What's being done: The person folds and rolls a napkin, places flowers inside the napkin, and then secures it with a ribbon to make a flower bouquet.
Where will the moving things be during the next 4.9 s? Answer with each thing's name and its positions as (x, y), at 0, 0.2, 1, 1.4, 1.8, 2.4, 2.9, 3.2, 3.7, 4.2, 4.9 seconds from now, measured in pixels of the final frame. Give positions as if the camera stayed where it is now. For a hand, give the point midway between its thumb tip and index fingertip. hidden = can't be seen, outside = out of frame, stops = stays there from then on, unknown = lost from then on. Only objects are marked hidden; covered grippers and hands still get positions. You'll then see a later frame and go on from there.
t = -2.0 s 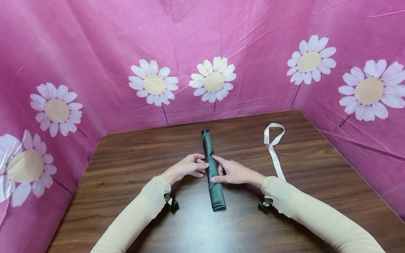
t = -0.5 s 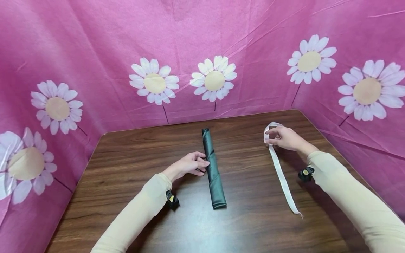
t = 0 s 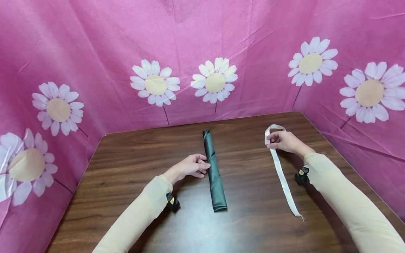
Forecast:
white satin ribbon: (273, 150) (272, 150) (269, 151) (267, 151) (262, 144) (245, 159) (243, 161) (243, 162) (243, 163) (242, 172) (233, 169)
left hand: (213, 164) (213, 164) (213, 164) (210, 161) (211, 150) (229, 156) (228, 157) (228, 159) (228, 159) (229, 157) (212, 142)
right hand: (273, 144) (272, 144) (271, 145) (269, 130) (250, 124) (231, 134) (229, 135) (229, 136) (229, 137) (229, 135) (229, 138)

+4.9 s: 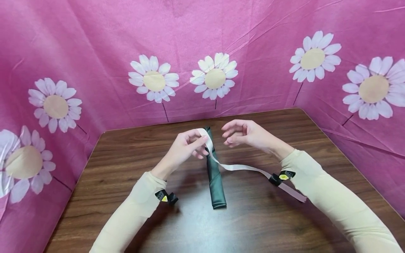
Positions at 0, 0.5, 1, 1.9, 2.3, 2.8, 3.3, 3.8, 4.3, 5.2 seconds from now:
white satin ribbon: (233, 167) (224, 161) (217, 155) (215, 152) (215, 152) (217, 154) (217, 152) (216, 153) (213, 150) (209, 156)
left hand: (211, 140) (202, 130) (189, 129) (178, 142) (179, 144) (183, 146) (180, 146) (178, 146) (169, 142) (157, 157)
right hand: (229, 136) (218, 152) (220, 157) (227, 152) (228, 151) (231, 153) (232, 151) (231, 152) (236, 152) (243, 159)

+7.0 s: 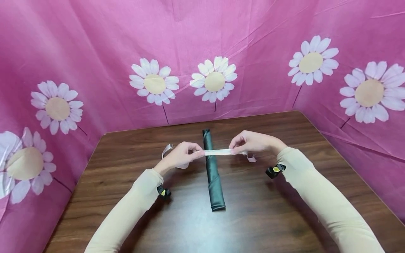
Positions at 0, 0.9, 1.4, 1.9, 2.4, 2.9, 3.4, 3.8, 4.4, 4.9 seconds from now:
white satin ribbon: (215, 152) (212, 132) (208, 124) (205, 126) (205, 127) (205, 128) (205, 130) (207, 132) (208, 135) (210, 141)
rolled dark green napkin: (213, 171) (213, 171) (213, 171) (213, 171) (213, 171) (213, 171) (213, 173) (214, 179) stops
left hand: (207, 155) (203, 139) (202, 130) (200, 130) (198, 133) (199, 135) (200, 138) (198, 136) (197, 136) (196, 143)
right hand: (236, 153) (227, 132) (221, 126) (218, 130) (218, 130) (218, 132) (221, 134) (226, 133) (229, 137) (231, 143)

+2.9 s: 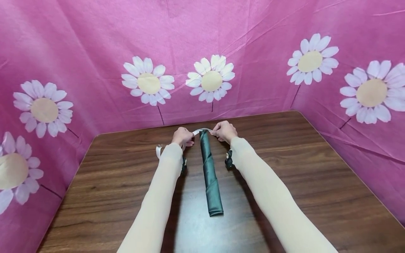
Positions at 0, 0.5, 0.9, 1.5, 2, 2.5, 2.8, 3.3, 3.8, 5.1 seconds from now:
white satin ribbon: (202, 129) (202, 132) (204, 134) (205, 137) (207, 143) (206, 149) (206, 154) (202, 158) (203, 173) (202, 179)
rolled dark green napkin: (210, 174) (210, 176) (211, 182) stops
left hand: (195, 136) (196, 140) (194, 138) (193, 137) (193, 145) (187, 154) (175, 163) (152, 169) (142, 183) (141, 178)
right hand: (216, 133) (218, 135) (224, 135) (226, 138) (229, 144) (235, 152) (245, 160) (261, 169) (270, 173) (272, 158)

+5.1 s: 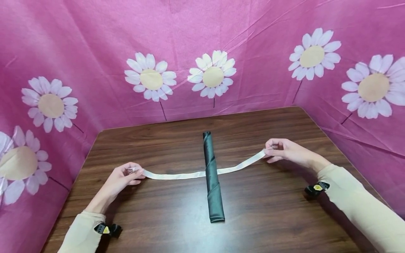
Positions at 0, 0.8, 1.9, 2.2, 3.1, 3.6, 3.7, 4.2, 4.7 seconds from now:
left hand: (144, 172) (162, 162) (189, 163) (192, 161) (200, 155) (203, 153) (202, 152) stops
right hand: (273, 153) (258, 155) (230, 154) (222, 151) (215, 142) (208, 140) (207, 141) (207, 148) (209, 143)

